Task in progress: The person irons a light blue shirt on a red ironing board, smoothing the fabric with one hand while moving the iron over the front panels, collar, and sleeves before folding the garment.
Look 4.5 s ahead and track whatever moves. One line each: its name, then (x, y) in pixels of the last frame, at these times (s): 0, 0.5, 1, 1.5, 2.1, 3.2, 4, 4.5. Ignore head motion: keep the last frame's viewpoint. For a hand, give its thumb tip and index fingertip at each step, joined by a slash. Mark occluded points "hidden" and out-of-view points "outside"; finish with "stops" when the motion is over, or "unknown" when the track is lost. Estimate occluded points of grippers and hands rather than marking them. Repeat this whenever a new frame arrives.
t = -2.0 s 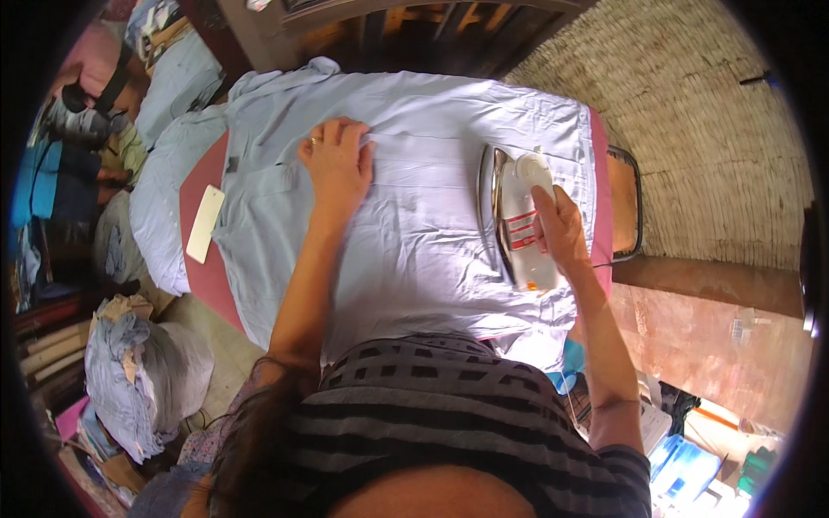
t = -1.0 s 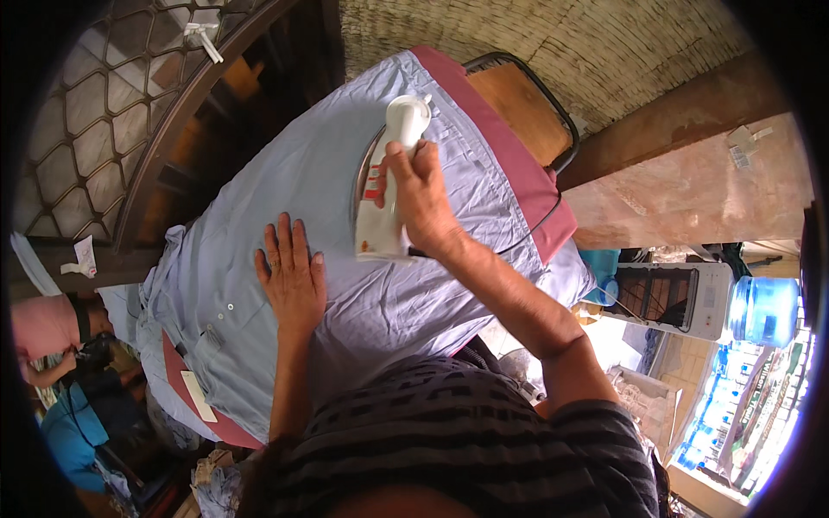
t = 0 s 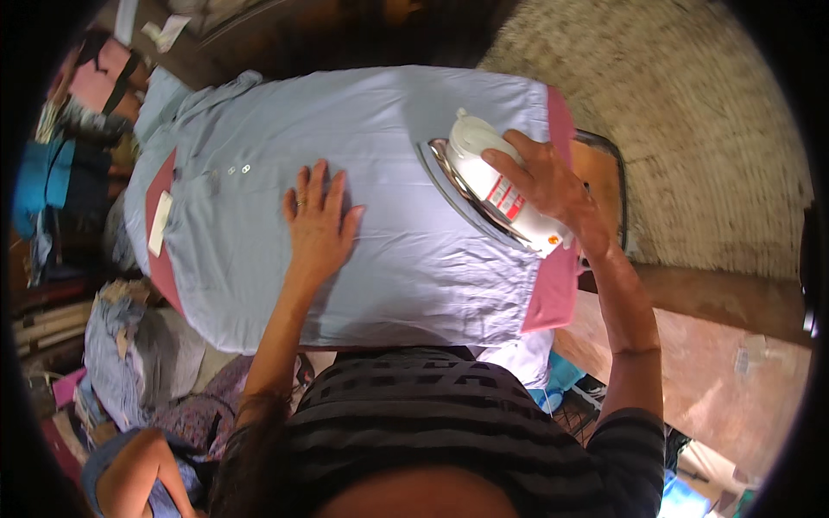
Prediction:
white clothes iron: (499, 188) (614, 233) (618, 212) (612, 223) stops
light blue buttoned shirt: (363, 207) (377, 199) (384, 200) (352, 196) (381, 197) (380, 193) (385, 204) (382, 208)
left hand: (355, 209)/(340, 174) (506, 164)/(523, 159) (528, 142)/(528, 140) (540, 155)/(545, 152) (579, 190)/(581, 188) (226, 145)/(219, 139) (220, 128)/(218, 138) (214, 134)/(216, 123)
right hand: (491, 162)/(505, 151) (624, 206)/(626, 213) (593, 227)/(608, 215) (519, 274)/(533, 269) (575, 308)/(581, 313) (238, 94)/(244, 84) (284, 80)/(284, 76) (240, 91)/(231, 87)

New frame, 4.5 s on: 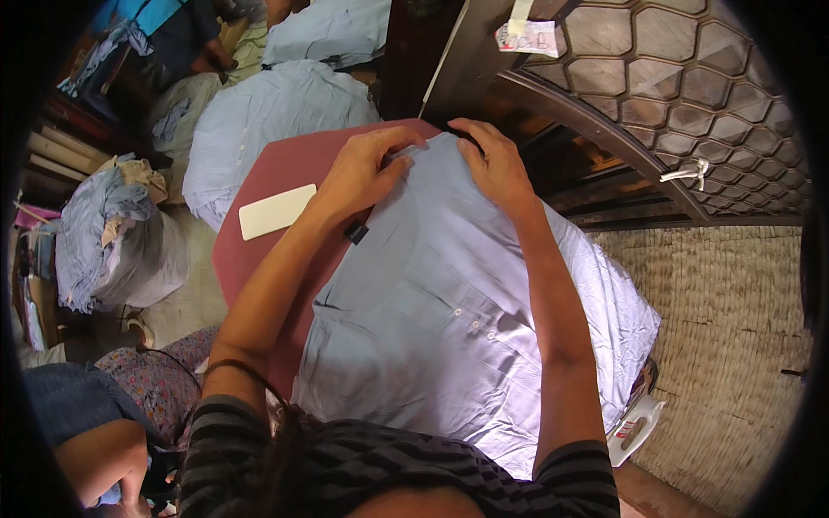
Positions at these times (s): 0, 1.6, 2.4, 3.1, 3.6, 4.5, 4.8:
white clothes iron: (633, 429) (633, 429) (633, 429) (633, 429) (633, 429) (629, 438) (623, 454)
light blue buttoned shirt: (479, 324) (479, 299) (490, 300) (476, 301) stops
left hand: (409, 162)/(418, 150) (302, 370)/(291, 374) (421, 295)/(425, 276) (412, 271)/(436, 245) (391, 261)/(412, 229) (492, 357)/(516, 337) (497, 383)/(517, 376)
right hand: (464, 139)/(456, 122) (318, 282)/(314, 267) (498, 308)/(496, 299) (520, 319)/(523, 304) (587, 411)/(600, 402) (647, 417)/(638, 424) (642, 432)/(642, 423)

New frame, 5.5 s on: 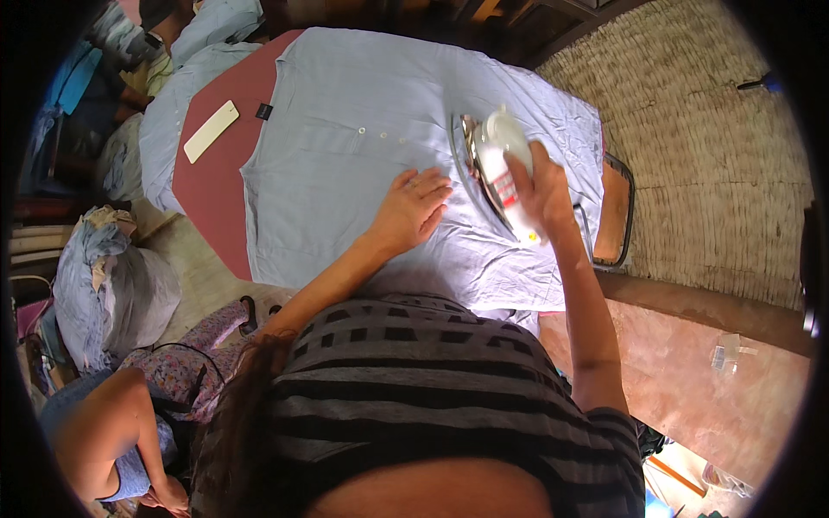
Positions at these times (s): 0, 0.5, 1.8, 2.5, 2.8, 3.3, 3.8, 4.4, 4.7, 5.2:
white clothes iron: (499, 175) (506, 196) (460, 96) (314, 34) (306, 32) (307, 39) (299, 43) (292, 43) (298, 47) (307, 51)
light blue buttoned shirt: (421, 168) (421, 168) (421, 168) (421, 168) (421, 168) (403, 162) (392, 165) stops
left hand: (439, 207)/(448, 191) (346, 154)/(335, 122) (282, 66)/(271, 57) (280, 64)/(275, 65) (281, 63)/(277, 62) (264, 70)/(263, 67) (345, 134)/(333, 116) (341, 140)/(331, 117) (325, 161)/(312, 135) (260, 168)/(235, 159)
right hand: (509, 156)/(524, 157) (513, 178)/(528, 173) (470, 83)/(482, 81) (324, 17)/(343, 9) (315, 15)/(337, 9) (324, 31)/(342, 23) (309, 33)/(328, 25) (301, 36)/(321, 27) (306, 35)/(323, 28) (299, 31)/(320, 24)

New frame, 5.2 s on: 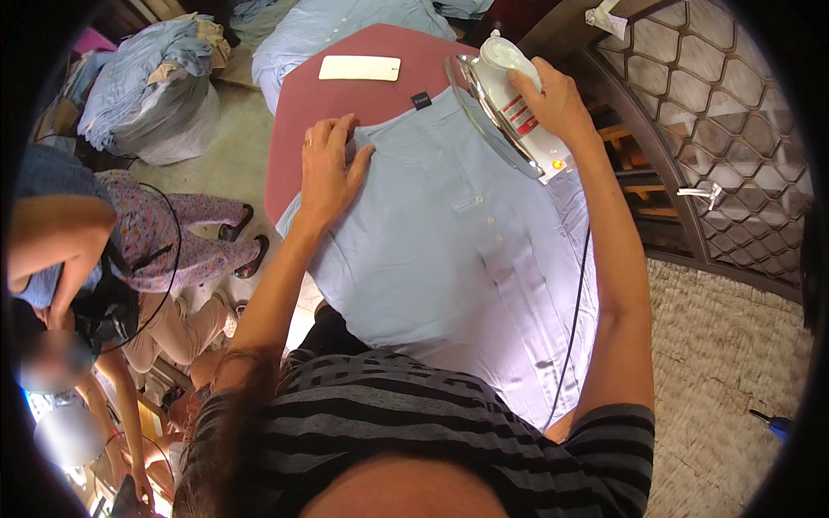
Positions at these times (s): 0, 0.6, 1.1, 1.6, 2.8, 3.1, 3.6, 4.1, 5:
white clothes iron: (509, 107) (490, 138) (496, 155) (470, 156) (356, 203) (342, 204) (318, 181) (342, 223) (445, 328)
light blue buttoned shirt: (466, 246) (466, 246) (466, 246) (466, 246) (477, 255) (468, 257) (477, 248) (483, 250) (478, 259)
left hand: (368, 149)/(356, 120) (364, 135)/(350, 128) (362, 136)/(350, 130) (362, 124)/(356, 120) (312, 198)/(303, 192) (299, 212)/(294, 210) (306, 210)/(300, 210) (305, 218)/(300, 219) (385, 173)/(390, 147)
right hand: (511, 75)/(528, 84) (497, 114)/(513, 111) (506, 135)/(524, 131) (486, 150)/(495, 131) (338, 168)/(378, 165) (330, 176)/(368, 172) (313, 159)/(344, 151) (346, 217)/(376, 210) (458, 331)/(476, 327)

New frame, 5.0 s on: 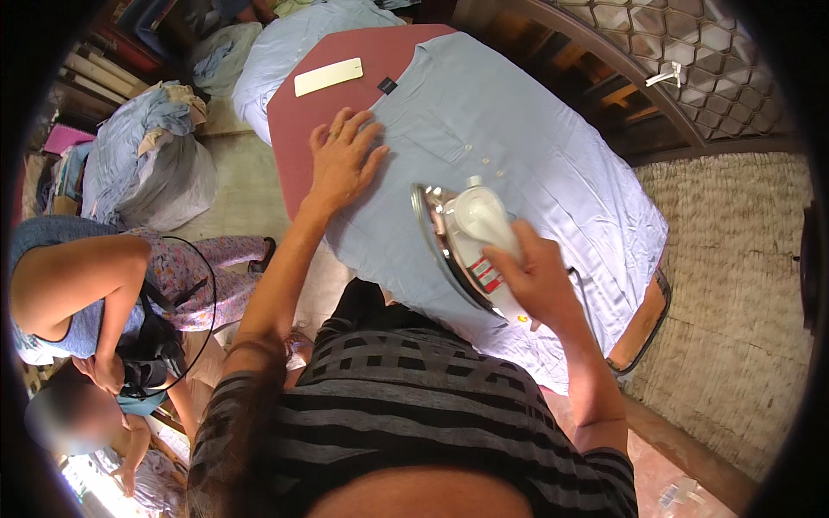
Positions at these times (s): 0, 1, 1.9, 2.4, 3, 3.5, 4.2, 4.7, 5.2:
white clothes iron: (474, 253) (485, 227) (478, 214) (513, 263) (585, 293) (579, 276) (556, 293) (597, 317) (572, 232)
left hand: (382, 148)/(378, 126) (427, 127)/(411, 126) (428, 127)/(413, 127) (441, 141)/(449, 120) (507, 210)/(512, 169) (497, 199)/(505, 164) (497, 202)/(507, 168) (518, 279)/(535, 240) (455, 178)/(450, 150)
right hand: (486, 248)/(502, 246) (491, 227)/(508, 229) (484, 225)/(505, 223) (527, 260)/(538, 259) (596, 291)/(603, 291) (587, 272)/(592, 269) (568, 292)/(574, 297) (622, 316)/(620, 322) (583, 225)/(589, 229)

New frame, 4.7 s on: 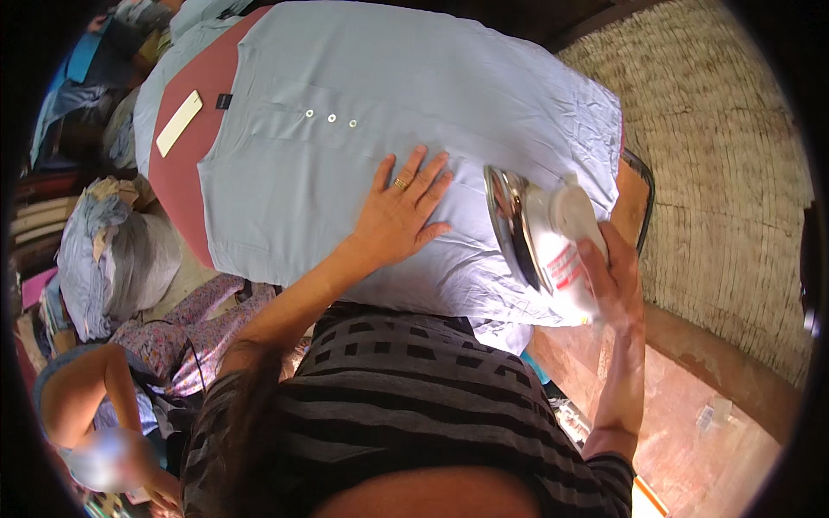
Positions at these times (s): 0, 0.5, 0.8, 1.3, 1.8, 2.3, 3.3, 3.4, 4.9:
white clothes iron: (549, 246) (479, 153) (493, 169) (482, 168) (436, 151) (471, 157) (468, 165) (470, 163) (479, 109)
left hand: (445, 225)/(448, 175) (323, 153)/(303, 129) (283, 121)/(267, 122) (280, 119)/(269, 126) (279, 118)/(270, 125) (379, 133)/(368, 96) (364, 140)/(367, 100) (363, 140)/(366, 98) (354, 191)/(313, 166)
right hand: (580, 238)/(584, 244) (486, 140)/(504, 141) (505, 159)/(519, 156) (492, 163)/(504, 155) (440, 139)/(466, 141) (477, 135)/(490, 134) (478, 163)/(491, 159) (479, 160)/(491, 152) (460, 81)/(468, 72)

